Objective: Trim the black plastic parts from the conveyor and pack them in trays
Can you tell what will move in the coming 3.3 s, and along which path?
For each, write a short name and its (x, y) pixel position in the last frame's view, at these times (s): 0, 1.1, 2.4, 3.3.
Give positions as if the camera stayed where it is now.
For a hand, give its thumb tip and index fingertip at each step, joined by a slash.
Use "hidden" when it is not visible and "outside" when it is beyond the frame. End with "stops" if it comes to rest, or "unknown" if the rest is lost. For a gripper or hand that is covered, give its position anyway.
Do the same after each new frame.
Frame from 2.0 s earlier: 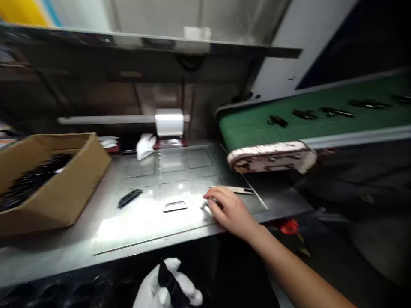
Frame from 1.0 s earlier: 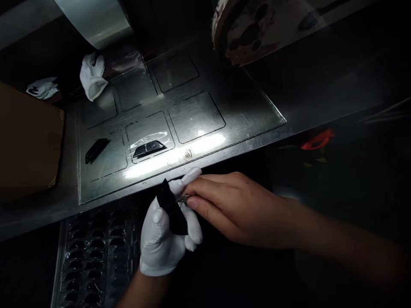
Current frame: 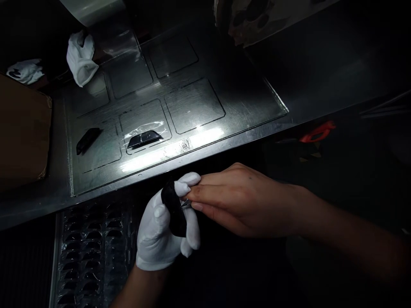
black plastic part: (173, 206) (174, 206) (177, 210) (153, 192)
beige utility knife: (188, 204) (187, 182) (270, 109) (185, 193)
left hand: (155, 201)/(186, 188) (163, 205)/(190, 190) (174, 198)/(192, 212) (140, 189)/(156, 178)
right hand: (197, 208)/(190, 207) (198, 186)/(186, 185) (199, 199)/(214, 203) (200, 192)/(198, 198)

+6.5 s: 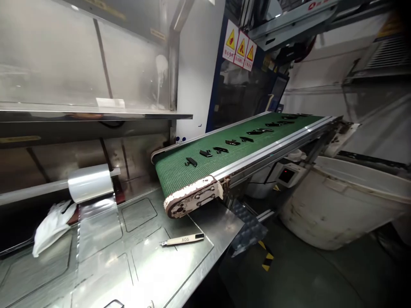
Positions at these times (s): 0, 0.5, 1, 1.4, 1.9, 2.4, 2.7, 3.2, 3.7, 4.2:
black plastic part: hidden hidden outside outside outside (77, 298) (85, 292) (91, 296) (92, 289) (98, 287)
beige utility knife: (184, 240) (184, 240) (184, 240) (184, 240) (184, 240) (183, 238) (183, 238) (182, 236) (100, 291) (161, 254)
orange air blow gun: hidden outside (245, 253) (233, 252) stops
clear protective film strip: (98, 221) (98, 221) (98, 221) (98, 221) (98, 221) (98, 235) (102, 231) stops

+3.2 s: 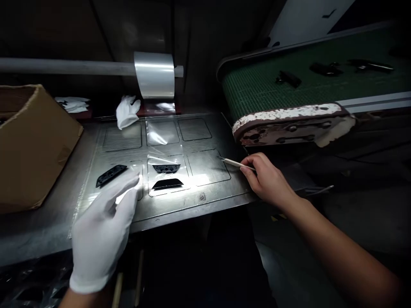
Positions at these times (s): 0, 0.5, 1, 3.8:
black plastic part: (166, 169) (162, 166) (166, 167) (178, 166)
beige utility knife: (240, 165) (168, 170) (218, 169) (233, 166)
left hand: (139, 187)/(139, 178) (151, 178)/(155, 170) (150, 178)/(154, 172) (170, 179)/(175, 169)
right hand: (243, 167)/(242, 164) (176, 170)/(172, 169) (225, 168)/(220, 166) (188, 240)/(190, 244)

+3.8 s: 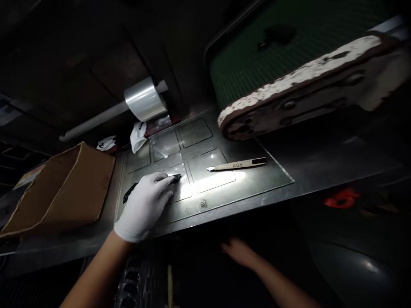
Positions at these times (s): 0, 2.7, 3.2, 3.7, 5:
black plastic part: (277, 36) hidden (149, 271) (208, 235) (211, 252)
right hand: (219, 243)/(223, 247) (240, 55)/(246, 43) outside/(168, 295) (230, 249)/(220, 245) (224, 256)/(217, 247)

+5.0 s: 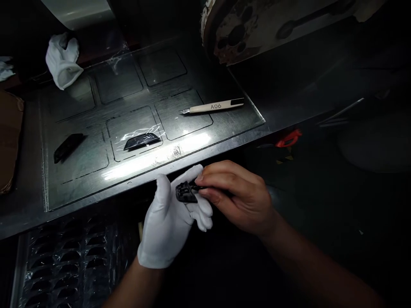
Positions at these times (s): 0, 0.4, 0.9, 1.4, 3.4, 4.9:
black plastic part: (187, 192) (192, 206) (185, 197) (192, 208) (136, 224) (151, 207)
beige utility knife: (213, 106) (213, 106) (213, 106) (213, 106) (213, 106) (167, 197)
left hand: (164, 170)/(207, 176) (169, 185)/(208, 183) (161, 194)/(186, 168) (203, 225)/(207, 193) (127, 244)/(158, 202) (129, 202)/(165, 183)
right hand: (201, 193)/(196, 184) (207, 202)/(202, 197) (211, 191)/(196, 179) (202, 208)/(200, 203) (162, 112)/(154, 110) (176, 200)/(164, 193)

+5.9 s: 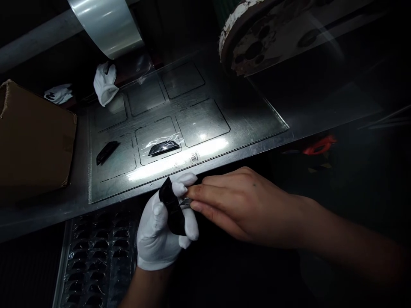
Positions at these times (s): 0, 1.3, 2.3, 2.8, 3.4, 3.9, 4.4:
black plastic part: (172, 207) (182, 203) (175, 200) (176, 200) (169, 194) (169, 189) (163, 186)
beige utility knife: (187, 202) (189, 185) (191, 187) (189, 191) (189, 193) (188, 190) (189, 189)
left hand: (156, 198)/(184, 187) (186, 200)/(194, 192) (161, 197)/(186, 179) (169, 198)/(187, 179) (159, 189)/(173, 173) (158, 185)/(170, 172) (155, 182)/(165, 172)
right hand: (195, 208)/(185, 199) (204, 188)/(186, 180) (203, 192)/(196, 186) (206, 194)/(196, 190) (206, 196)/(196, 194) (205, 193)/(201, 194) (206, 192)/(201, 194)

